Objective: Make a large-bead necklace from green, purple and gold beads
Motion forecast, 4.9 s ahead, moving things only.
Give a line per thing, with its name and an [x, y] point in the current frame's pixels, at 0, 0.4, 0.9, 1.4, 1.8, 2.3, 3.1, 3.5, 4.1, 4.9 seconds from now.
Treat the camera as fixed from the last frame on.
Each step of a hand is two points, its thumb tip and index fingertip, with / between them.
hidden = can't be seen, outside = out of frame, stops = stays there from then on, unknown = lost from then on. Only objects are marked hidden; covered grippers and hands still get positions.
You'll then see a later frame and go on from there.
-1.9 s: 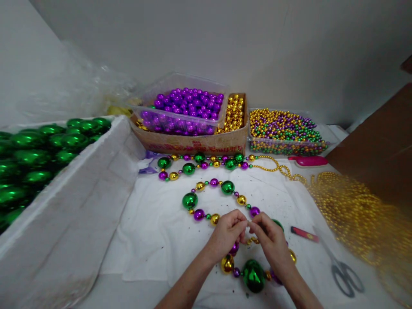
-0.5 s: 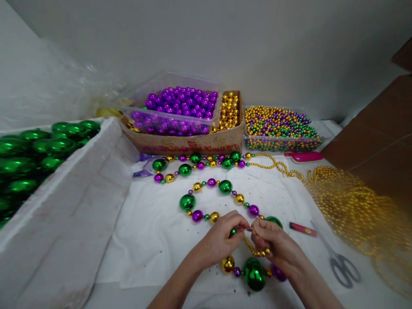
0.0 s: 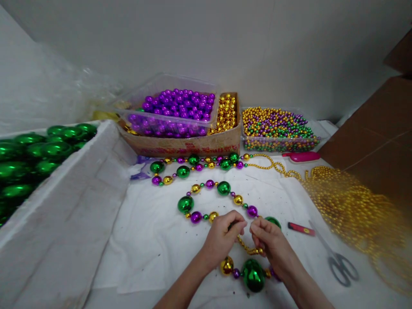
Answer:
left hand: [245, 223]/[245, 231] [244, 217]/[240, 227] [247, 219]/[247, 225] [251, 227]/[252, 221] [251, 226]/[251, 231] [245, 224]/[244, 233] [242, 220]/[238, 226] [239, 225]/[239, 236] [238, 224]/[237, 234] [230, 227]/[234, 237]
right hand: [250, 225]/[255, 236] [251, 236]/[241, 231] [250, 234]/[254, 241] [254, 224]/[256, 231] [250, 225]/[251, 233] [251, 231]/[249, 234] [256, 239]/[249, 244] [240, 221]/[235, 227] [244, 219]/[241, 224] [254, 222]/[254, 228]

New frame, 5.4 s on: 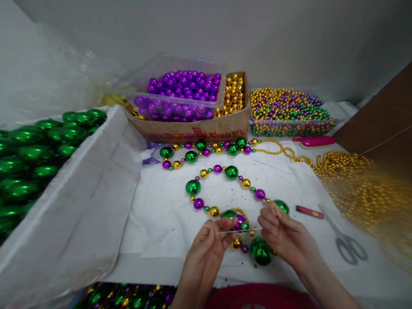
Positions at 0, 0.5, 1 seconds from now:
green, purple and gold large-bead necklace: [236, 215] [240, 224] [239, 227]
left hand: [216, 229]/[218, 239] [235, 245]/[232, 254] [251, 247]/[244, 253]
right hand: [275, 212]/[277, 217] [257, 228]/[262, 237] [261, 230]/[266, 240]

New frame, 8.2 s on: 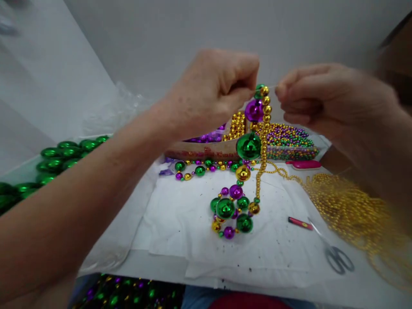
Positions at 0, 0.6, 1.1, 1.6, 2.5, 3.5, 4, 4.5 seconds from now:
green, purple and gold large-bead necklace: [243, 172] [249, 195] [246, 156] [219, 105] [247, 212] [245, 213] [238, 216] [240, 221]
left hand: [243, 99]/[242, 114] [243, 155]/[241, 162] unknown
right hand: [297, 101]/[275, 114] [266, 157]/[264, 158] [264, 94]/[260, 98] outside [265, 221]/[263, 227] [253, 237]/[250, 240] [255, 249]/[251, 254] [265, 259]/[261, 270]

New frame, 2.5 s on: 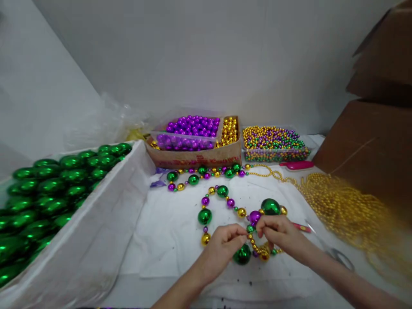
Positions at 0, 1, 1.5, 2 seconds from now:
green, purple and gold large-bead necklace: [243, 225] [241, 225] [235, 229] [236, 235]
left hand: [250, 238]/[251, 245] [236, 256]/[240, 231] [234, 268]/[245, 253] [246, 300]/[253, 298]
right hand: [263, 233]/[260, 240] [251, 252]/[248, 256] [255, 265]/[250, 272] [266, 277]/[262, 289]

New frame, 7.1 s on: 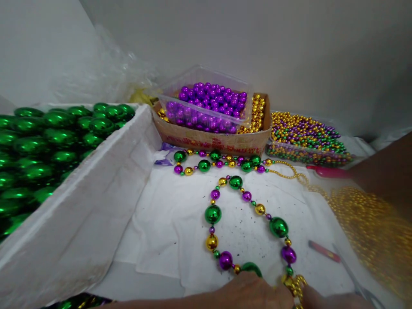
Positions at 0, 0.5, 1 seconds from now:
green, purple and gold large-bead necklace: [250, 236] [255, 241] [261, 247]

